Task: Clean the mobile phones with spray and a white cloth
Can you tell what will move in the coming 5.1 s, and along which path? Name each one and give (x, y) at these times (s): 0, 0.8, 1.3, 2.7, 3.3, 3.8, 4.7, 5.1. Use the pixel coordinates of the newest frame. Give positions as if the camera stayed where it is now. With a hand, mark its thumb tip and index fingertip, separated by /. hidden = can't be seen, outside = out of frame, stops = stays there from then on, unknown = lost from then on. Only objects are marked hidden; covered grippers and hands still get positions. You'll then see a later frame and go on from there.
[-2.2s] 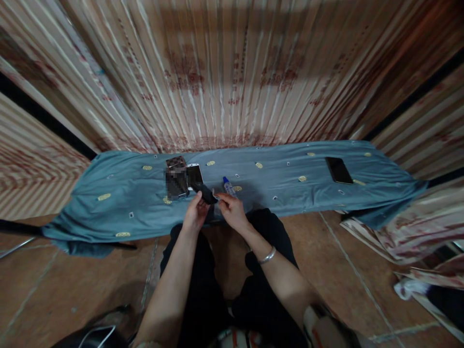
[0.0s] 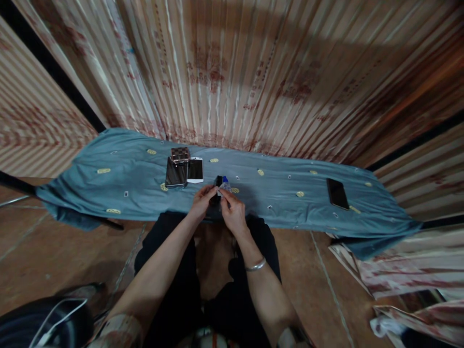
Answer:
black flip phone: (218, 187) (220, 191) (225, 194) (217, 186) (223, 184) (226, 184) (229, 193) (229, 192)
white cloth: (218, 190) (227, 187) (234, 186) (229, 197) (231, 200) (244, 195) (240, 196) (238, 195)
left hand: (219, 187)/(215, 187) (227, 198)/(222, 191) (228, 204)/(226, 192) (222, 188)/(219, 186) (227, 187)/(215, 180) (231, 185)/(220, 181) (233, 188)/(229, 189) (223, 194)/(220, 187)
right hand: (222, 198)/(215, 189) (229, 197)/(222, 186) (237, 192)/(230, 185) (232, 194)/(225, 191) (238, 197)/(232, 195) (251, 194)/(245, 191) (238, 198)/(233, 198) (237, 195)/(233, 196)

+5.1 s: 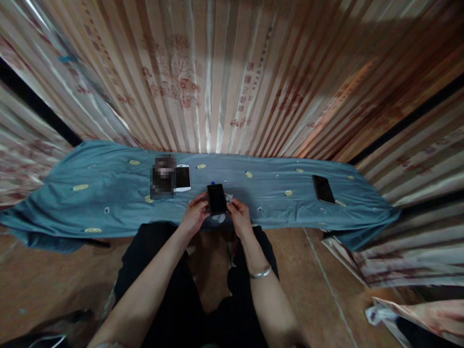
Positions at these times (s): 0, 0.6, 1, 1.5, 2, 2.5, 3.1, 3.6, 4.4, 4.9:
black flip phone: (217, 199) (216, 197) (214, 202) (208, 202) (210, 206) (212, 210) (211, 211) (211, 211) (209, 210) (205, 213)
white cloth: (227, 201) (227, 201) (226, 193) (219, 196) (222, 195) (217, 193) (213, 194) (214, 194) (212, 194) (207, 197)
right hand: (225, 202)/(222, 202) (226, 200)/(221, 202) (225, 197)/(218, 192) (221, 202)/(213, 196) (221, 199)/(215, 193) (223, 198)/(215, 195) (219, 198)/(212, 195) (220, 198)/(213, 195) (217, 199)/(210, 194) (212, 206)/(203, 200)

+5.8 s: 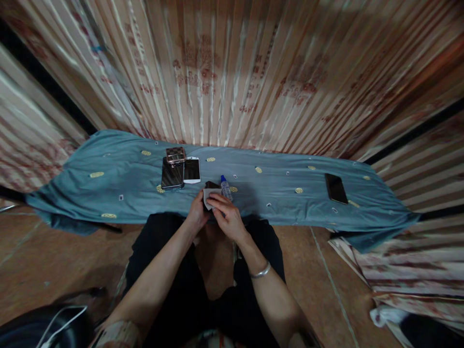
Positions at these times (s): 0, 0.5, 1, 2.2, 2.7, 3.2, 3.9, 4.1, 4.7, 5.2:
black flip phone: (210, 196) (207, 196) (208, 196) (233, 202) (230, 199) (229, 199) (226, 198) (227, 198) stops
white cloth: (210, 196) (211, 197) (211, 197) (256, 181) (243, 178) (241, 178) (232, 184) stops
left hand: (207, 190)/(209, 189) (206, 189)/(206, 185) (202, 185)/(207, 185) (227, 203)/(228, 196) (223, 201)/(225, 193) (224, 201)/(226, 193) (219, 200)/(222, 192) (221, 200)/(224, 192) (223, 201)/(224, 193) (225, 202)/(226, 194)
right hand: (214, 208)/(203, 201) (213, 209)/(205, 199) (215, 207)/(205, 197) (256, 184)/(253, 177) (239, 190)/(234, 179) (238, 192)/(233, 180) (231, 197)/(224, 187) (232, 192)/(229, 185) (233, 196)/(225, 185) (237, 192)/(229, 183)

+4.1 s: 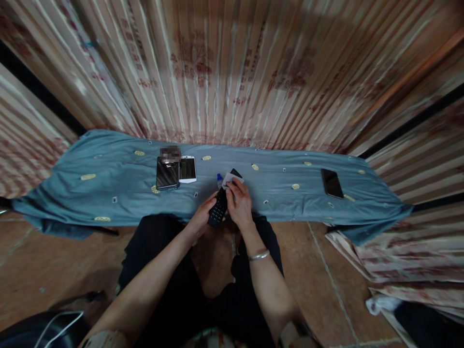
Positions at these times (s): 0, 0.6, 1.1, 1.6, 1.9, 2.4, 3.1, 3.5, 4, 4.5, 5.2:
white cloth: (231, 180) (231, 182) (231, 182) (228, 182) (220, 188) (231, 182) (242, 185) (232, 189) (233, 186) (230, 186) (223, 191)
right hand: (228, 191)/(224, 184) (229, 195)/(221, 184) (234, 191)/(225, 182) (231, 188)/(228, 178) (222, 196)/(216, 187) (237, 185)/(232, 177) (242, 185)/(242, 175) (231, 191)/(228, 182) (233, 188)/(232, 179) (234, 189)/(228, 182) (228, 194)/(220, 186)

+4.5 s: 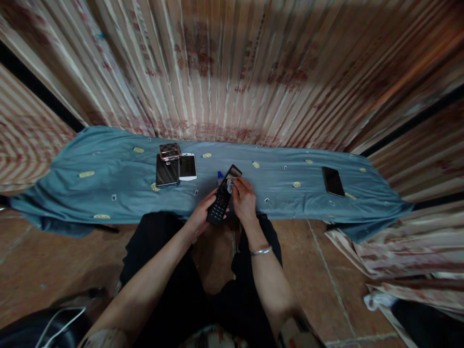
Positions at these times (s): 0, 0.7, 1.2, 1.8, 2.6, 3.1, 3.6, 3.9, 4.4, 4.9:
black flip phone: (224, 193) (222, 195) (218, 188) (218, 188) (217, 187) (219, 188) (218, 188) (217, 188) (220, 188) (211, 185)
white cloth: (231, 184) (224, 189) (221, 193) (219, 194) (209, 198) (211, 196) (210, 197) (210, 198) (214, 196) (204, 203)
left hand: (216, 196)/(220, 188) (213, 193)/(221, 188) (210, 190)/(215, 185) (210, 189)/(216, 185) (205, 183)/(216, 186) (206, 184)/(217, 188) unknown
right hand: (235, 187)/(229, 180) (229, 191)/(221, 184) (227, 196)/(216, 190) (225, 197)/(214, 191) (214, 203)/(203, 197) (216, 200)/(207, 195) (213, 201)/(205, 194) (216, 202)/(205, 196) (218, 200)/(209, 191) (207, 206)/(198, 199)

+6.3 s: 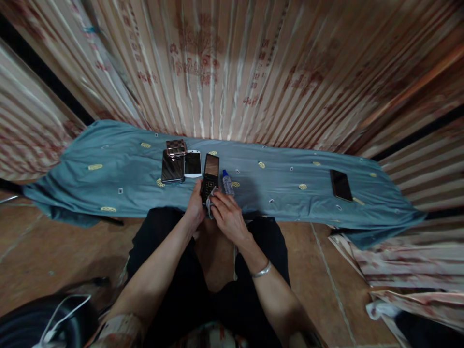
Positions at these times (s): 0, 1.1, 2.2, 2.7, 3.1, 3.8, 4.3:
black flip phone: (210, 180) (216, 181) (225, 186) (224, 186) (222, 185) (223, 186) (219, 184)
white cloth: (210, 202) (222, 195) (222, 191) (224, 191) (218, 192) (218, 191) (213, 194)
left hand: (200, 177)/(211, 182) (212, 182)/(217, 181) (219, 188)/(222, 185) (218, 186)/(223, 185) (214, 184)/(220, 183) (214, 183)/(220, 184) (210, 182)/(217, 183)
right hand: (212, 206)/(206, 198) (225, 195)/(220, 188) (226, 195)/(220, 185) (227, 195)/(221, 185) (222, 198)/(214, 188) (221, 198)/(213, 188) (218, 201)/(209, 192)

